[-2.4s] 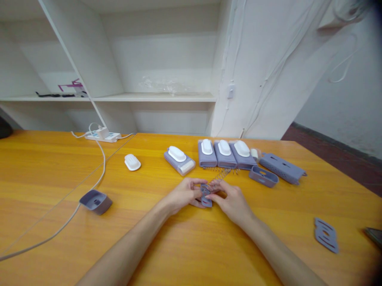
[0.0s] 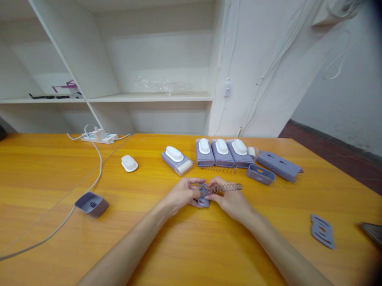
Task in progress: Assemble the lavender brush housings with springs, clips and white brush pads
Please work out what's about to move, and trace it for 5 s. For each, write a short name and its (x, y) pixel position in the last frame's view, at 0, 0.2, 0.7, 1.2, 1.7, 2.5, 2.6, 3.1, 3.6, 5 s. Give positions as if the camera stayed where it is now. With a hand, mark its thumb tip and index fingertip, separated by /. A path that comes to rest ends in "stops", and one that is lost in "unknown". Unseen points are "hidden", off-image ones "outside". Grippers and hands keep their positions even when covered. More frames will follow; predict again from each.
long metal coil spring: (223, 188) (219, 188) (222, 189) (224, 188) (225, 197) (221, 197) (223, 195) (225, 199) (224, 196) (228, 191)
left hand: (207, 195)/(207, 181) (208, 196)/(210, 184) (206, 196)/(206, 181) (205, 192)/(204, 179) (204, 194)/(206, 179) (206, 198)/(209, 181) (205, 198)/(209, 181) (206, 200)/(216, 188) (207, 203)/(208, 180) (205, 189)/(206, 179)

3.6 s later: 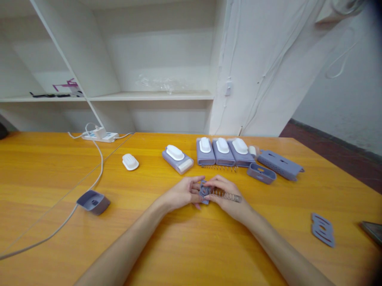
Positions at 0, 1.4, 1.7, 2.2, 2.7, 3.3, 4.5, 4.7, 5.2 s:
lavender slotted plastic plate: (204, 192) (203, 189) (203, 189) (206, 188) (205, 187) (205, 186) (205, 183) (204, 185) (203, 187)
long metal coil spring: (224, 195) (229, 190) (227, 200) (230, 180) (228, 178) (228, 178) (231, 195) (230, 195) (228, 194)
left hand: (208, 202)/(209, 178) (206, 187)/(206, 177) (204, 189)/(205, 176) (207, 188)/(208, 180) (209, 187)/(203, 176) (208, 183)/(204, 173) (206, 185)/(206, 173) stops
right hand: (207, 196)/(203, 187) (210, 186)/(207, 182) (209, 190)/(205, 179) (212, 183)/(209, 179) (211, 182)/(213, 178) (212, 182)/(211, 178) (207, 187)/(208, 179) stops

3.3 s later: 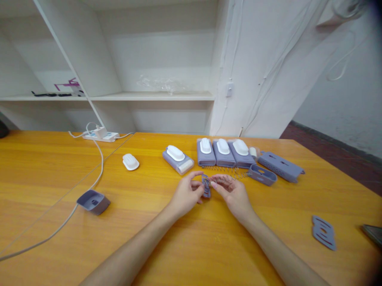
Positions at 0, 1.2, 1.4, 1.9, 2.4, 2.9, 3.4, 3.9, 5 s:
long metal coil spring: (229, 180) (232, 197) (231, 196) (229, 195) (229, 198) (227, 197) (228, 197) (228, 195) (226, 186)
right hand: (212, 183)/(212, 180) (208, 188)/(208, 180) (209, 188)/(208, 180) (209, 190)/(206, 181) (209, 193)/(204, 184) (209, 193)/(206, 184) (209, 194)/(204, 184) (208, 192)/(206, 183) (207, 192)/(204, 186)

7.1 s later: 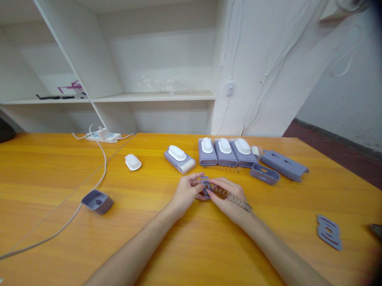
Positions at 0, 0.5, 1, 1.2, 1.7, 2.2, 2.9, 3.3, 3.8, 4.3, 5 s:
long metal coil spring: (230, 197) (228, 198) (228, 195) (228, 193) (228, 190) (229, 186) (227, 185) (223, 180) (224, 184) (225, 187) (226, 193)
right hand: (211, 190)/(207, 182) (211, 192)/(205, 184) (210, 190)/(206, 183) (210, 190)/(206, 182) (209, 190)/(205, 183) (209, 188)/(209, 182) (208, 190)/(208, 186) (206, 194)/(207, 186) (206, 194)/(209, 189) (207, 195)/(207, 186) (208, 197)/(207, 187)

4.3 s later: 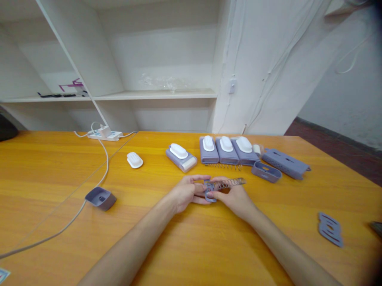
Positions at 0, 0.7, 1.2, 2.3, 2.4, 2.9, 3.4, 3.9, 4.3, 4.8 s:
lavender slotted plastic plate: (209, 191) (209, 191) (209, 190) (211, 190) (211, 190) (212, 187) (212, 186) (214, 186) (212, 185) (205, 180)
long metal coil spring: (227, 184) (228, 190) (226, 183) (214, 172) (211, 172) (212, 173) (208, 174) (204, 164) (209, 167) (223, 173)
left hand: (210, 189)/(209, 177) (209, 189)/(206, 178) (209, 189)/(205, 177) (213, 185)/(212, 177) (212, 185)/(211, 177) (212, 182)/(209, 173) (212, 184)/(210, 174) (214, 182)/(210, 172) (210, 181)/(207, 171) (206, 177)/(203, 167)
right hand: (209, 193)/(209, 183) (210, 195)/(209, 184) (208, 194)/(208, 189) (215, 182)/(212, 178) (215, 184)/(212, 178) (214, 180)/(212, 178) (213, 180)/(211, 180) (215, 179)/(212, 178) (215, 178)/(211, 176) (210, 186)/(207, 174)

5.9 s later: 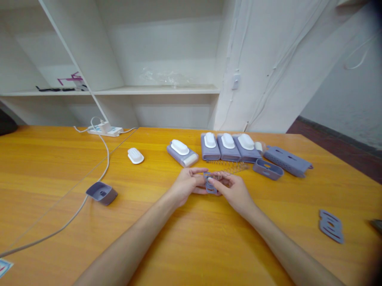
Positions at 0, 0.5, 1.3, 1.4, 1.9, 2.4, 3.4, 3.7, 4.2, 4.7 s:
long metal coil spring: (230, 172) (228, 169) (226, 170) (226, 171) (219, 170) (226, 176) (224, 171) (224, 168) (223, 164) (225, 167)
right hand: (211, 181)/(209, 176) (210, 181)/(207, 177) (209, 183)/(206, 178) (209, 185)/(205, 179) (209, 187)/(206, 181) (208, 191)/(207, 183) (210, 188)/(206, 181) stops

